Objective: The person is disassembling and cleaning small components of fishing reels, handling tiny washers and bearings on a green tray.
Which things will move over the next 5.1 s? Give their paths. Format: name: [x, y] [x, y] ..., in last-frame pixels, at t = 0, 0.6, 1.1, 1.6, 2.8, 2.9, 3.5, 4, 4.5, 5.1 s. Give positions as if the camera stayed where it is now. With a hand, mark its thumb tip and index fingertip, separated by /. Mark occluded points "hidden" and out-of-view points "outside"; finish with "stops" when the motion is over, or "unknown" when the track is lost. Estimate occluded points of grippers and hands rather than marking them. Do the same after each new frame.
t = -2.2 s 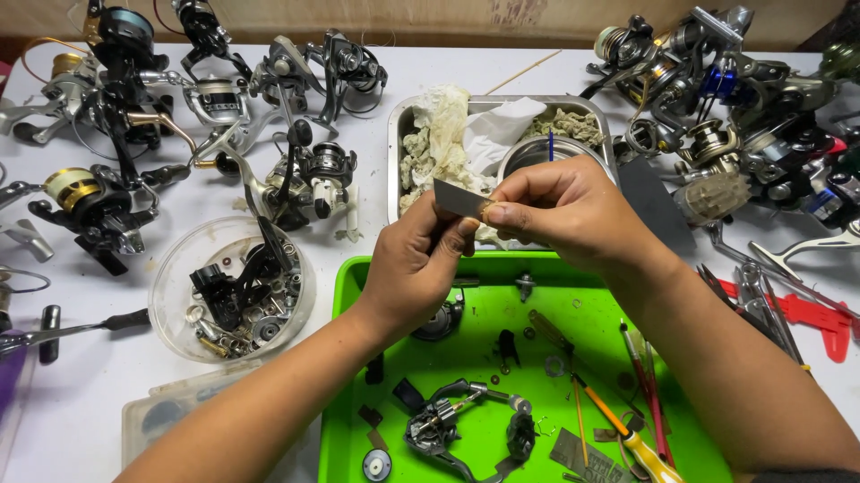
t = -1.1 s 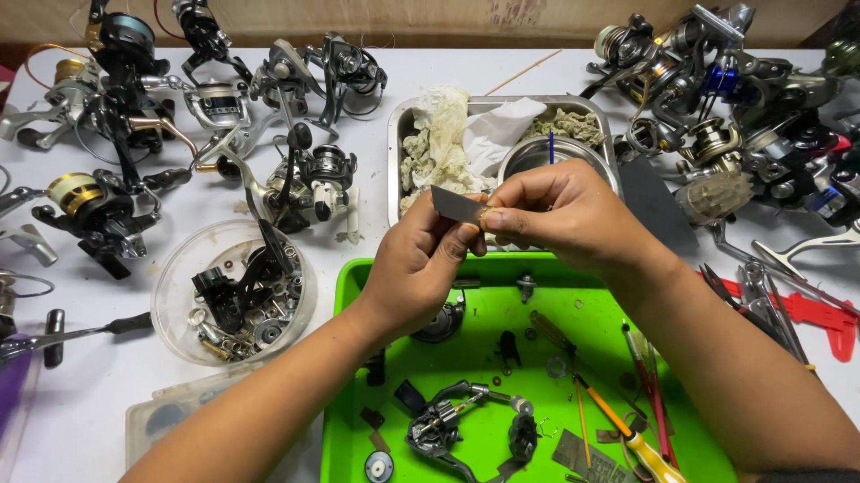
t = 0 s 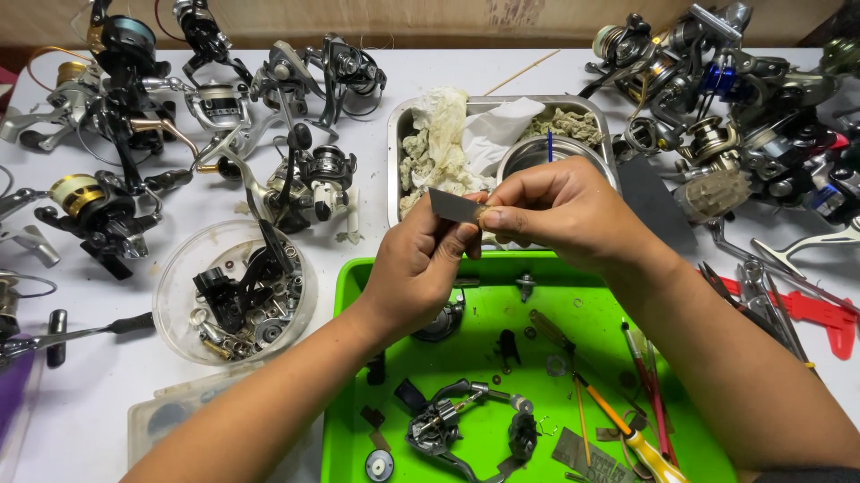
left hand: [463, 219]/[481, 203] [463, 218]/[477, 219] [465, 223]/[480, 200] [465, 218]/[482, 205] [468, 215]/[480, 214] [467, 213]/[479, 217] [467, 215]/[480, 212] [469, 216]/[483, 213] [467, 218]/[477, 222] [470, 220]/[483, 214]

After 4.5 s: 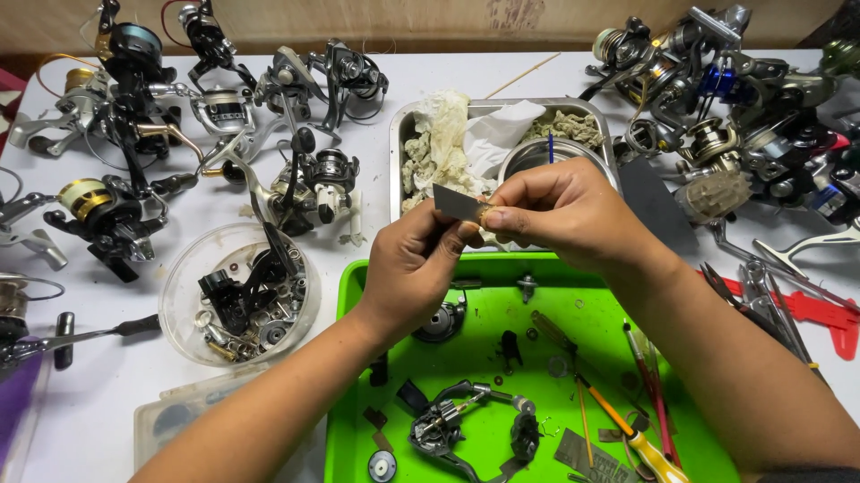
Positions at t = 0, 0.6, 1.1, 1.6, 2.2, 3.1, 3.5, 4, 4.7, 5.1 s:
left hand: [468, 219]/[478, 223] [471, 222]/[484, 215] [473, 224]/[488, 213] [470, 224]/[480, 227] [468, 219]/[476, 227] [469, 218]/[476, 223] [473, 224]/[487, 209] [469, 221]/[481, 226] [471, 226]/[484, 218] [470, 222]/[485, 200]

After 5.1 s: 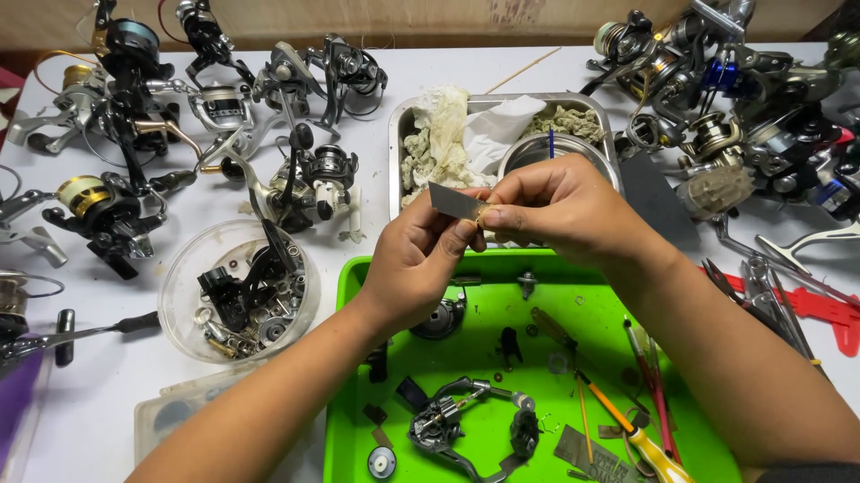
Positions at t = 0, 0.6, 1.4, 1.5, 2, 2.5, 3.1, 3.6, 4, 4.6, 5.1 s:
gray sandpaper strip: [457, 203] [459, 202] [460, 205] [461, 203] [485, 146] [457, 189] [454, 197] [456, 202] [457, 197] [458, 203] [456, 196]
small brass pin: [478, 211] [480, 209] [482, 213] [482, 211] [466, 192] [471, 198] [476, 207] [478, 210] [479, 205] stops
left hand: [469, 218]/[484, 196] [471, 212]/[482, 220] [471, 219]/[484, 202] [471, 217]/[484, 210] [457, 203]/[470, 180] [453, 205]/[472, 185] [467, 219]/[476, 186] [471, 222]/[479, 194] [469, 214]/[477, 210] [474, 220]/[481, 198] [470, 213]/[475, 214]
right hand: [482, 218]/[484, 219] [485, 216]/[487, 218] [485, 218]/[488, 222] [487, 217]/[490, 221] [506, 168]/[505, 175] [483, 207]/[485, 208] [474, 212]/[476, 215] [478, 218]/[480, 221] [485, 215]/[487, 217] stops

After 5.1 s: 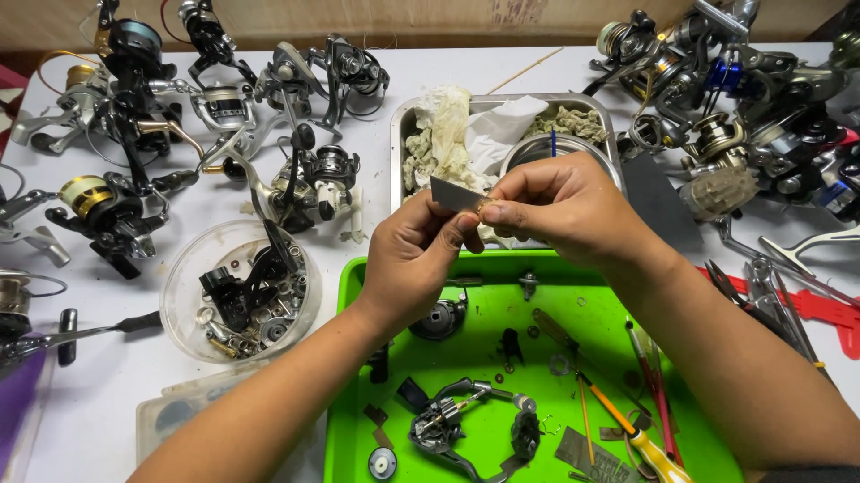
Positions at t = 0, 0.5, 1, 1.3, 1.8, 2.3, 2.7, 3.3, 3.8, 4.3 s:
gray sandpaper strip: [457, 196] [455, 202] [458, 204] [458, 199] [476, 175] [457, 198] [458, 200] [460, 191] [460, 198] [459, 191]
left hand: [471, 213]/[476, 215] [471, 221]/[481, 190] [472, 220]/[483, 196] [470, 217]/[479, 211] [461, 214]/[473, 194] [469, 222]/[483, 186] [473, 218]/[485, 198] [472, 209]/[482, 213] stops
right hand: [485, 212]/[488, 214] [478, 217]/[481, 218] [480, 221]/[483, 222] [485, 217]/[487, 217] [499, 196]/[499, 201] [481, 214]/[481, 215] [487, 213]/[489, 215] stops

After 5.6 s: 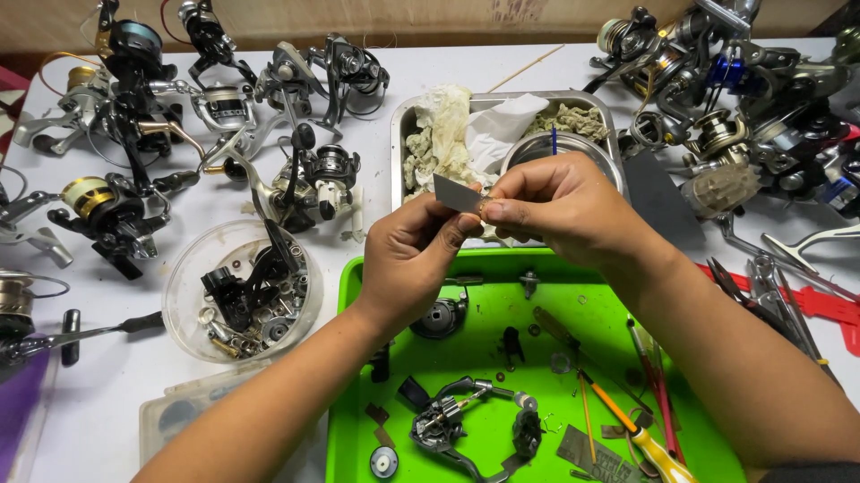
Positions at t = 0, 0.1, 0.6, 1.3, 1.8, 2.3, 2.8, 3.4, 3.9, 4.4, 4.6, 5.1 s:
gray sandpaper strip: [458, 195] [459, 195] [459, 193] [483, 137] [496, 129] [452, 187] [452, 189] [454, 194] [456, 191] stops
small brass pin: [481, 203] [481, 203] [481, 202] [456, 188] [450, 183] [461, 191] [473, 200] [475, 204] [477, 200] stops
left hand: [471, 214]/[477, 211] [471, 213]/[476, 211] [473, 207]/[483, 201] [454, 200]/[462, 178] [440, 193]/[454, 176] [451, 203]/[468, 181] [460, 207]/[473, 189] [466, 210]/[478, 207] [462, 207]/[470, 217] [468, 208]/[480, 205] [467, 208]/[478, 205] [462, 206]/[471, 208]
right hand: [486, 212]/[487, 215] [487, 211]/[488, 214] [488, 212]/[491, 213] [500, 160]/[499, 164] [512, 147]/[514, 155] [478, 202]/[481, 203] [481, 206]/[481, 209] [484, 210]/[486, 212] stops

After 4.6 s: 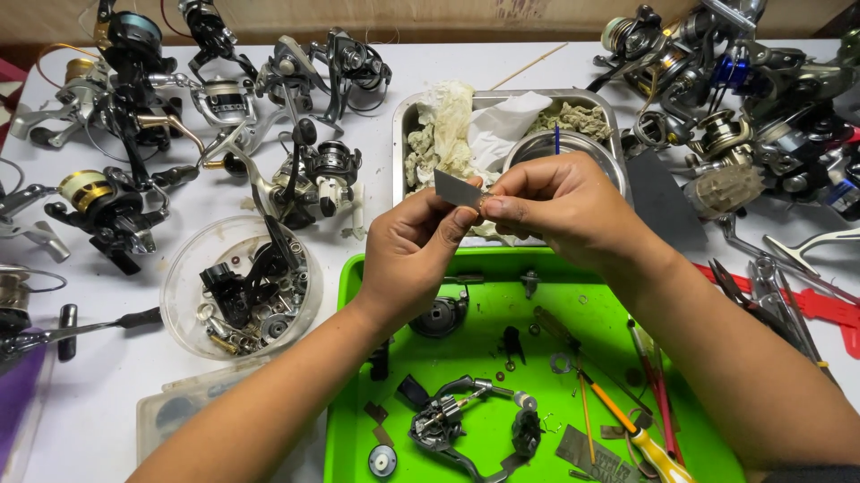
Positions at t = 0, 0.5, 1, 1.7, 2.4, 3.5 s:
gray sandpaper strip: [460, 190] [461, 184] [462, 190] [462, 189] [486, 137] [455, 190]
small brass pin: [481, 200] [482, 195] [483, 200] [484, 198] [459, 188] [477, 201]
left hand: [470, 206]/[481, 203] [466, 203]/[474, 205] [473, 203]/[483, 200] [474, 203]/[479, 197] [454, 195]/[465, 172] [464, 210]/[472, 183]
right hand: [488, 209]/[492, 212] [487, 205]/[492, 206] [488, 210]/[494, 211] [489, 208]/[493, 211] [507, 158]/[507, 161] [483, 205]/[483, 205]

